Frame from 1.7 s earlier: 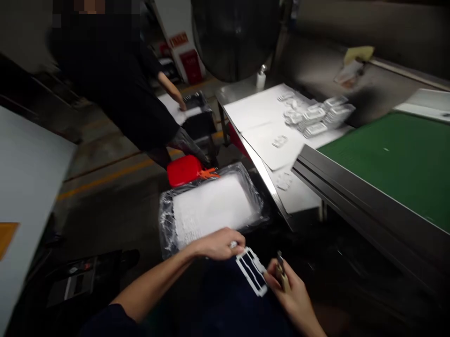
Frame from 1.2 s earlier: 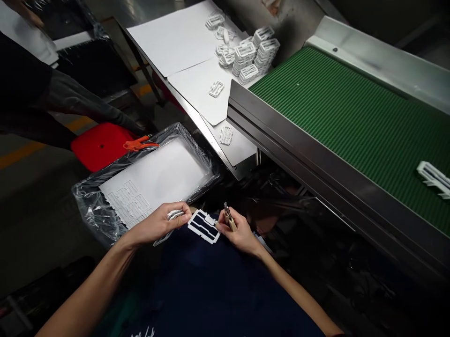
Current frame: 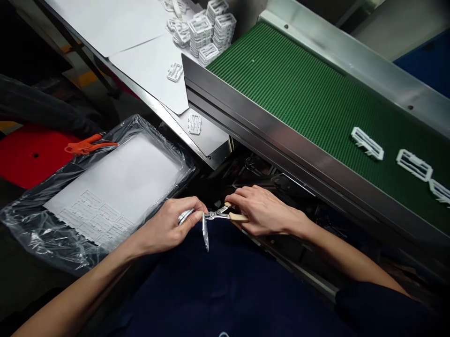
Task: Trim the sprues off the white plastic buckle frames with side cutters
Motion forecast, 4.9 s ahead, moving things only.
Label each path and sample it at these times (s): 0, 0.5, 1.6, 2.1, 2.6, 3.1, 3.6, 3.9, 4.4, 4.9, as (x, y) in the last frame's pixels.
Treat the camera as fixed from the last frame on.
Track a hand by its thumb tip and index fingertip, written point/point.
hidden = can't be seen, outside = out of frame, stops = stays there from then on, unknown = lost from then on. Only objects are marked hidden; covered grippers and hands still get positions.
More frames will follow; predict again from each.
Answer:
side cutters with beige handles: (225, 213) (231, 215) (242, 204) (240, 205) (239, 205) (237, 212) (237, 214) (231, 210) stops
stack of white plastic buckle frames: (185, 216) (195, 217) (202, 222) (207, 226) (199, 225) (200, 228) stops
white plastic buckle frame: (205, 231) (211, 236) (218, 230) (226, 226) (204, 222) (204, 225) stops
left hand: (203, 213)/(206, 218) (213, 216)/(214, 222) (221, 236)/(221, 217) (227, 240)/(225, 220) (206, 199)/(218, 202) (206, 205)/(219, 205) (206, 206)/(219, 208) (207, 201)/(218, 201) stops
right hand: (236, 219)/(228, 207) (252, 218)/(250, 214) (234, 219)/(238, 217) (234, 226)/(235, 219) (245, 215)/(240, 205) (244, 218)/(238, 208) (247, 221)/(238, 218) (237, 216)/(235, 206) stops

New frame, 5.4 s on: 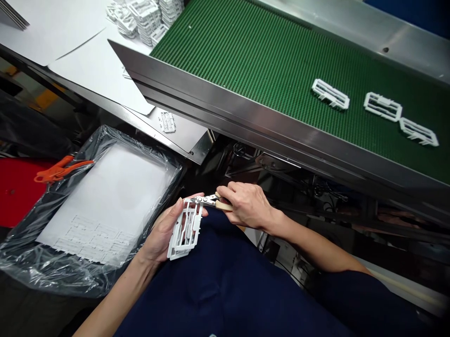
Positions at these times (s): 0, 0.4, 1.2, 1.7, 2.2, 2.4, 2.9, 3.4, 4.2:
side cutters with beige handles: (214, 201) (216, 201) (214, 199) (214, 198) (216, 196) (218, 189) (223, 191) (214, 197) (222, 191)
stack of white plastic buckle frames: (184, 231) (183, 231) (182, 229) (182, 228) (182, 227) (181, 227) (182, 217) (180, 217) (183, 212)
white plastic buckle frame: (187, 226) (187, 226) (185, 224) (185, 221) (186, 220) (186, 220) (186, 209) (189, 204) (192, 202)
left hand: (184, 201)/(199, 196) (183, 200)/(199, 196) (182, 199)/(198, 195) (184, 197)/(198, 194) (183, 195)/(200, 196) (182, 194)/(199, 192) (179, 188)/(195, 182) (181, 186)/(195, 179) (184, 182)/(197, 176)
right hand: (224, 204)/(222, 199) (225, 205)/(222, 200) (223, 202)/(222, 195) (223, 200)/(222, 195) (223, 201)/(221, 198) (220, 197)/(224, 197) (215, 197)/(213, 199) (198, 218)/(206, 210) (214, 199)/(216, 195)

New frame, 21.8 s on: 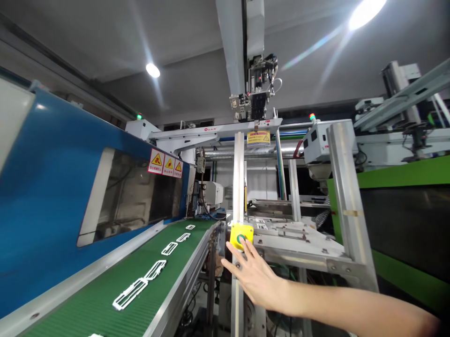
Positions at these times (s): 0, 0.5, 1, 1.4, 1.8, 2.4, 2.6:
right hand: (243, 286)/(222, 259) (227, 290)/(214, 269) unknown

